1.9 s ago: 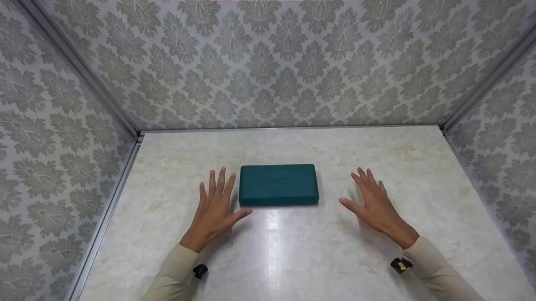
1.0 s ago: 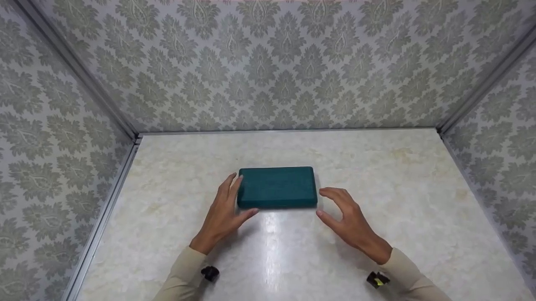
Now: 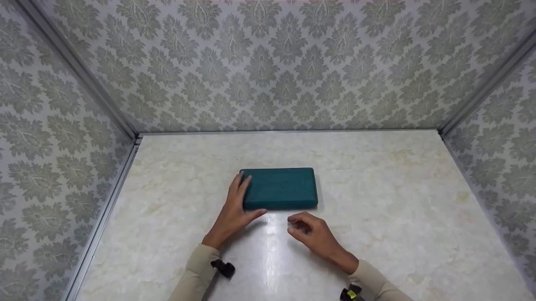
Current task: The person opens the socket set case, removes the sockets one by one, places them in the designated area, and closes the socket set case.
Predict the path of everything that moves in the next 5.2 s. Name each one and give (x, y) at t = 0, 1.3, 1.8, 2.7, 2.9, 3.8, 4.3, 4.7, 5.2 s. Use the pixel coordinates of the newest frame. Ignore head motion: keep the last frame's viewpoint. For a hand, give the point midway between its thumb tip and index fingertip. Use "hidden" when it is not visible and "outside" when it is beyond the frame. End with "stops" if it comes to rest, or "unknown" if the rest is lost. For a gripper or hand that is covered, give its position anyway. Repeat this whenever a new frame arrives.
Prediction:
right hand: (283, 222) (278, 218) (277, 215) (279, 204) (280, 203) (279, 209) (279, 213) (284, 210) (309, 198)

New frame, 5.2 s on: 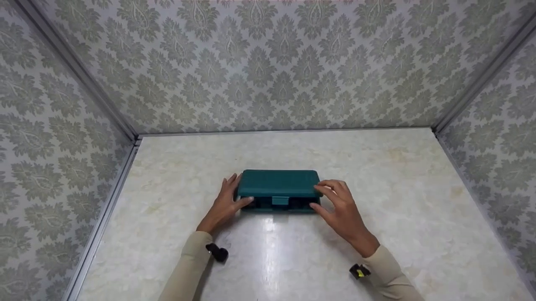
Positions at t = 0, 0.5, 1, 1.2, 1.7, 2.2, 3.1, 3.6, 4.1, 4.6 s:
left hand: (243, 183) (243, 185) (247, 196) (248, 198) stops
right hand: (307, 194) (314, 189) (316, 184) (316, 180) (316, 166) (314, 156) (309, 157) (308, 159) stops

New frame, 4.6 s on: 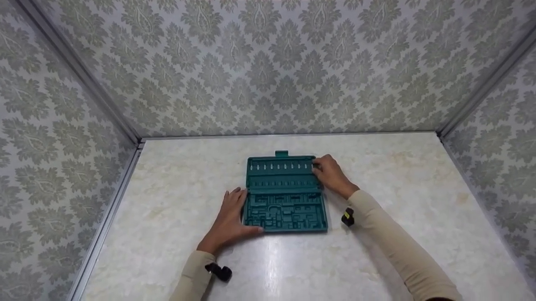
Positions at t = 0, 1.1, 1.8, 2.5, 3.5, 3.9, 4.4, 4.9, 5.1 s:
small metal bit socket: (313, 166) (313, 166) (312, 164) (312, 163) (340, 171) (345, 176) (340, 181) stops
right hand: (308, 163) (307, 163) (308, 163) (308, 161) (333, 170) (339, 176) (334, 181) stops

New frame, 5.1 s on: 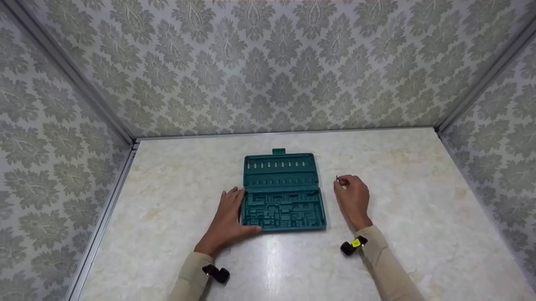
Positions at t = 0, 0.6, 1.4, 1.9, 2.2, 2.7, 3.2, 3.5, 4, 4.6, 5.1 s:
small metal bit socket: (303, 164) (303, 164) (303, 164) (303, 164) (304, 163) (304, 162) (304, 162) (305, 161) (320, 150) (344, 165) (345, 173)
right hand: (331, 179) (328, 175) (303, 167) (298, 163) (297, 161) (298, 160) (299, 161) (299, 158) (313, 150) (336, 166) (339, 174)

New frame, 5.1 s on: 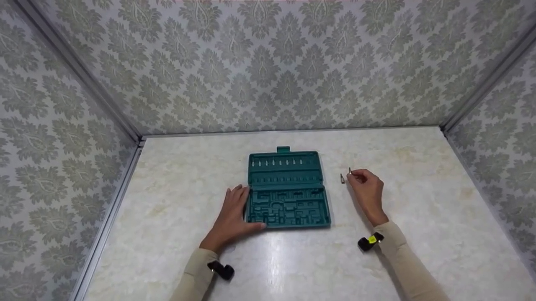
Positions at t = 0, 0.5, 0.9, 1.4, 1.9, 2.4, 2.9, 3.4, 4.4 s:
small metal bit socket: (301, 162) (301, 162) (301, 162) (301, 162) (301, 162) (301, 162) (301, 162) (301, 162) (304, 151)
right hand: (343, 173) (343, 177) (342, 177) (339, 168) (315, 163) (298, 162) (295, 162) (295, 161) (299, 152)

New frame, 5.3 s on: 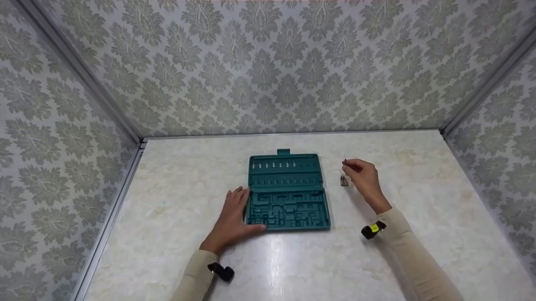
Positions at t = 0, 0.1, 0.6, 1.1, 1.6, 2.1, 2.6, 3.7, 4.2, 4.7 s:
small metal bit socket: (345, 162) (347, 165) (351, 174) (350, 180) (348, 180) (349, 180) hidden (349, 181) stops
right hand: (337, 163) (339, 166) (344, 175) (345, 178) (344, 178) (344, 176) (328, 166) (288, 163) stops

